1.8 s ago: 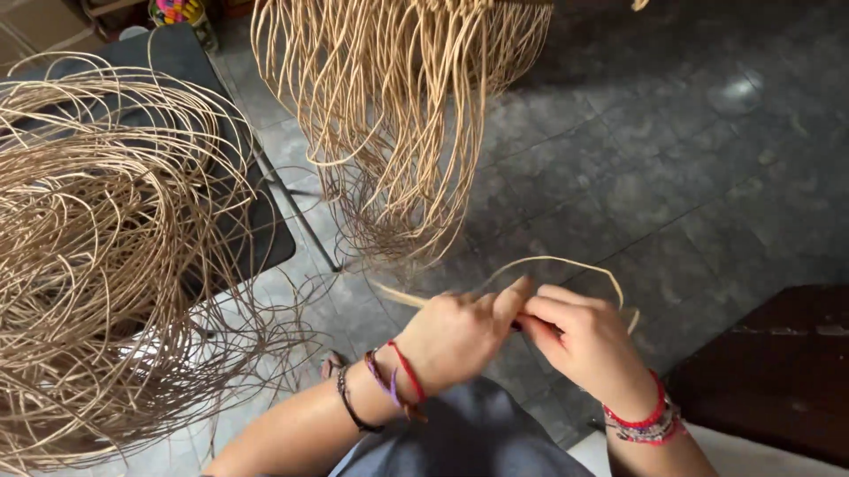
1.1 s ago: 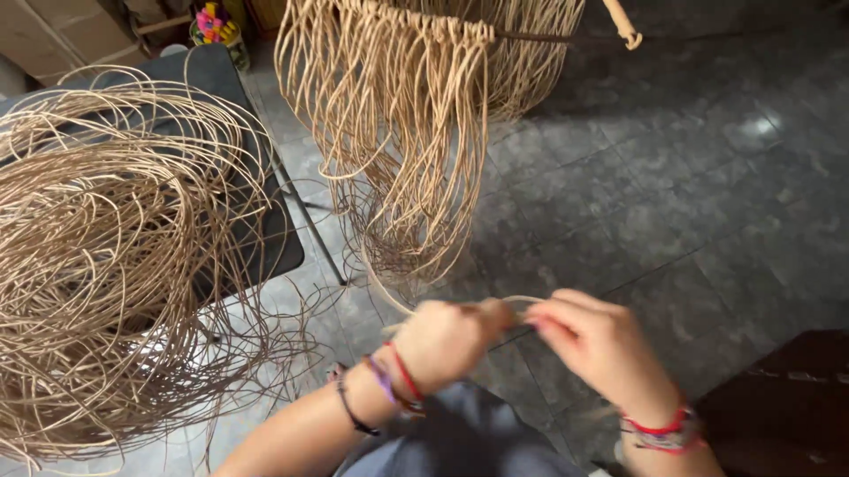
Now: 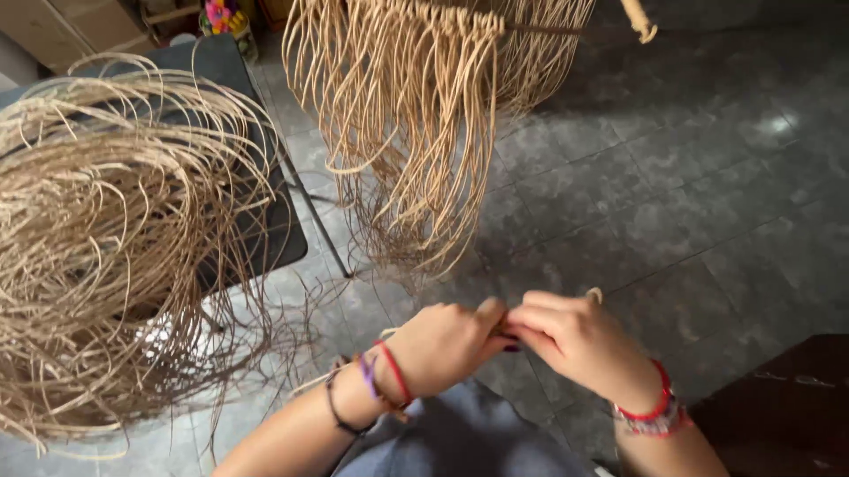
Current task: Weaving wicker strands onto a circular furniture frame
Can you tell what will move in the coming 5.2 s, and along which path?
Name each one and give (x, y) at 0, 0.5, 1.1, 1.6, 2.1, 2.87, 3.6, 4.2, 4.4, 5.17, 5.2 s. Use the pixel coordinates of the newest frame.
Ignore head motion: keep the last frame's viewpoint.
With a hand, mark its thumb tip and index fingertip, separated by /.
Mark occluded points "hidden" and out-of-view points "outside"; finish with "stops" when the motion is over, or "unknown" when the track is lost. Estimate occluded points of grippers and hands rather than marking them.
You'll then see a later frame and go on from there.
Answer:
thin tan wicker strand: (505, 321) (500, 303) (515, 267) (523, 195) (557, 16) (559, 90) (583, 100) (586, 97) (575, 98) (547, 94) (550, 88)
left hand: (506, 338)/(484, 325) (502, 325)/(505, 264) (471, 249)/(469, 252) (469, 176)/(471, 179) (525, 114)/(539, 106) (544, 120)/(541, 119) (582, 72)/(573, 70) (589, 53)/(585, 40) (580, 60)/(566, 33) (497, 114)/(494, 122) (511, 99)/(513, 94)
right hand: (517, 324)/(517, 328) (523, 305)/(521, 307) (569, 291)/(568, 299) (584, 228)/(580, 228) (622, 32)/(618, 13) (574, 65)/(570, 49) (585, 130)/(584, 131) (589, 123)/(583, 134) (583, 124)/(568, 118) (571, 131)/(559, 144) (571, 129)/(557, 144)

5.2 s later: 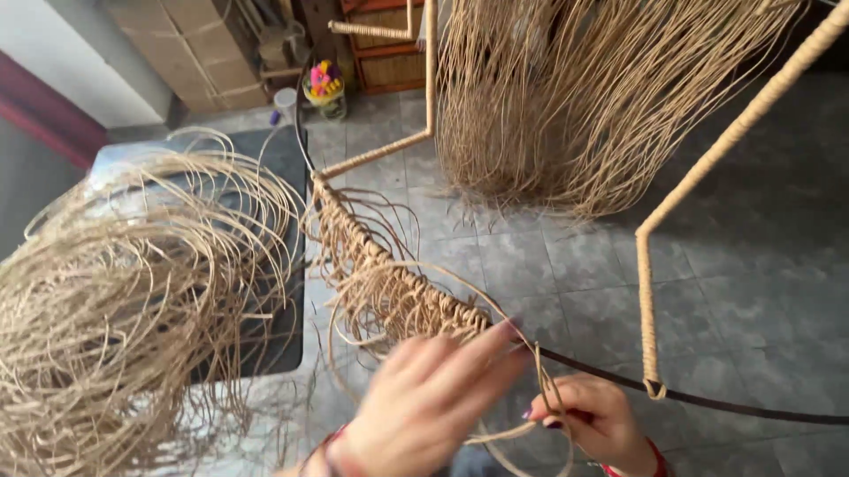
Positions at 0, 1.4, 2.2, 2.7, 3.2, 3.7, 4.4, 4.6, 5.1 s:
thin tan wicker strand: (535, 358) (504, 389) (479, 357) (479, 342) (477, 359) (380, 369) (507, 387) (541, 410) hidden
left hand: (481, 368)/(488, 357) (452, 404)/(483, 383) (440, 265)/(433, 318) (434, 233)/(428, 284) (439, 328)/(458, 353) (409, 397)/(427, 436) (512, 344)/(526, 329) (503, 347)/(532, 305) (343, 425)/(350, 387)
right hand: (546, 416)/(533, 416) (504, 412)/(491, 407) (502, 403)/(489, 382) (506, 401)/(495, 387) (502, 417)/(489, 392) (491, 419)/(495, 405) (548, 309)/(544, 305) (549, 302)/(540, 288) (405, 443)/(387, 401)

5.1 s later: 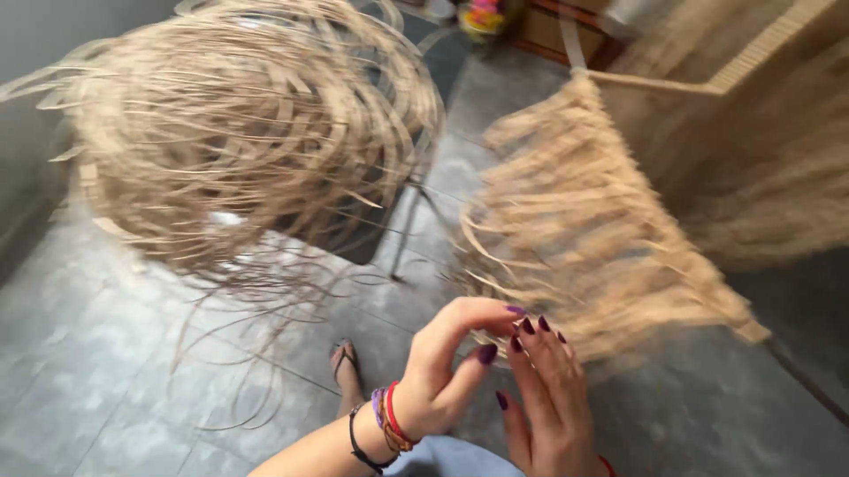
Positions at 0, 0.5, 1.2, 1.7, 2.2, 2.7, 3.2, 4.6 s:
thin tan wicker strand: hidden hidden hidden (224, 6) (225, 116) (271, 127) (262, 124) (257, 230)
left hand: (490, 345)/(509, 312) (202, 194)/(209, 160) (93, 99)/(74, 70) (116, 90)/(110, 55) (107, 61)/(183, 62) (233, 148)/(270, 171) (216, 103)/(256, 150) (230, 149)/(273, 182)
right hand: (505, 391)/(514, 344) (245, 233)/(228, 183) (192, 135)/(171, 104) (194, 34)/(172, 27) (262, 174)/(245, 187) (273, 225)/(300, 193) (290, 216)/(289, 209) (286, 294)/(288, 293)

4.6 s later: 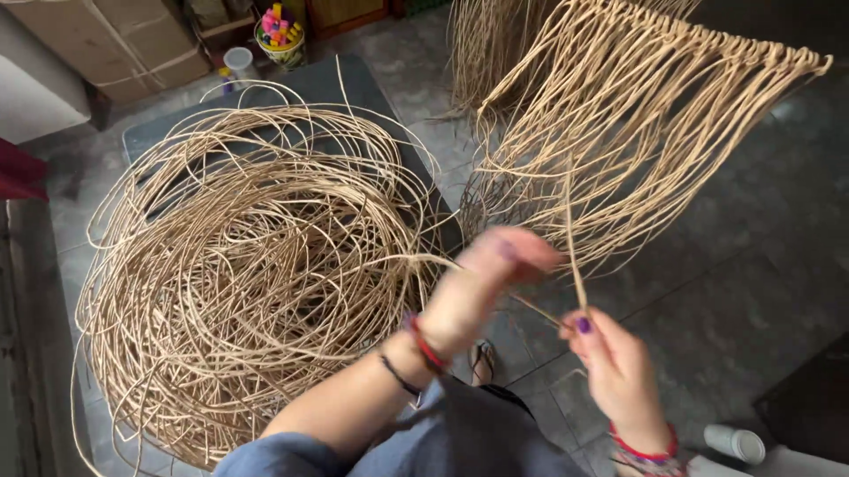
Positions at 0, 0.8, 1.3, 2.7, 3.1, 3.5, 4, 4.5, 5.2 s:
thin tan wicker strand: (531, 305) (540, 257) (538, 262) (563, 310) (619, 315) (719, 311) (783, 289) (772, 305) (763, 297)
left hand: (511, 258)/(541, 253) (476, 231)/(525, 208) (530, 253)/(576, 240) (542, 257)/(569, 254) (608, 263)/(629, 266) (736, 314)/(718, 339) (626, 273)/(629, 268) (685, 318)/(690, 311) (655, 320)/(642, 300)
right hand: (579, 326)/(559, 329) (583, 327)/(559, 333) (568, 323)/(544, 322) (578, 355)/(550, 352) (630, 346)/(594, 339) (740, 337)/(715, 332) outside (842, 322)/(829, 322) (827, 311)/(814, 312)

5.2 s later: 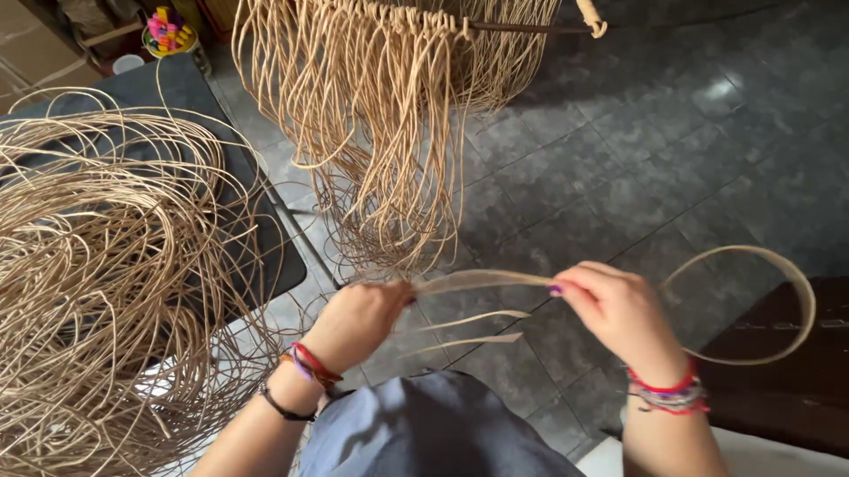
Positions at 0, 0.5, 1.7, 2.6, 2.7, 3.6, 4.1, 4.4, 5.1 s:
thin tan wicker strand: (511, 278) (490, 294) (450, 244) (569, 128) (563, 108) (530, 98) (545, 92) (528, 75) (541, 75)
left hand: (415, 311)/(410, 291) (437, 321)/(438, 299) (388, 212)/(393, 210) (516, 168)/(510, 140) (518, 165)/(523, 153) (530, 140)/(528, 155) (550, 50)/(537, 50) (492, 35)/(505, 58) (508, 81)/(532, 49)
right hand: (561, 289)/(550, 290) (536, 302)/(532, 305) (511, 271)/(497, 281) (630, 95)/(599, 97) (625, 73)/(591, 76) (551, 120)/(537, 114) (550, 118)/(559, 132) (536, 123)/(526, 142) (544, 109)/(550, 135)

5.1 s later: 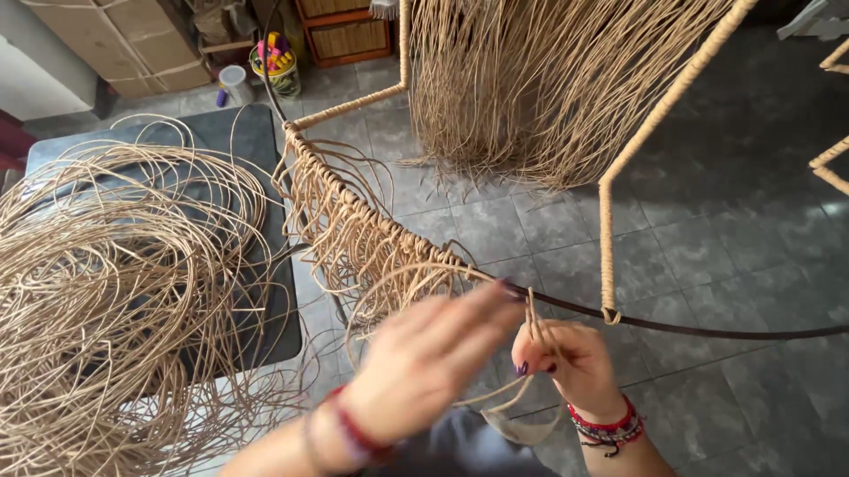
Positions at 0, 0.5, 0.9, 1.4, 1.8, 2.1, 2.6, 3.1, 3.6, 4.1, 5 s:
thin tan wicker strand: (531, 325) (531, 328) (531, 319) (531, 318) (504, 369) (489, 316) (480, 304) (467, 296) (470, 286) (466, 291) (392, 276)
left hand: (483, 344)/(521, 311) (451, 309)/(452, 301) (412, 275)/(448, 277) (430, 310)/(445, 296) (489, 360)/(533, 326) (465, 279)/(501, 293) (443, 220)/(463, 257) (414, 193)/(422, 257) (396, 170)/(413, 229) (366, 189)/(399, 245) (424, 327)/(423, 325)
right hand: (532, 345)/(531, 373) (543, 373)/(529, 382) (543, 359)/(528, 369) (543, 354)/(524, 363) (521, 349)/(507, 342) (508, 345)/(513, 341) (496, 339)/(493, 326) (484, 329)/(469, 322) (487, 340)/(467, 335) (488, 351)/(467, 346) (483, 288)/(484, 281)

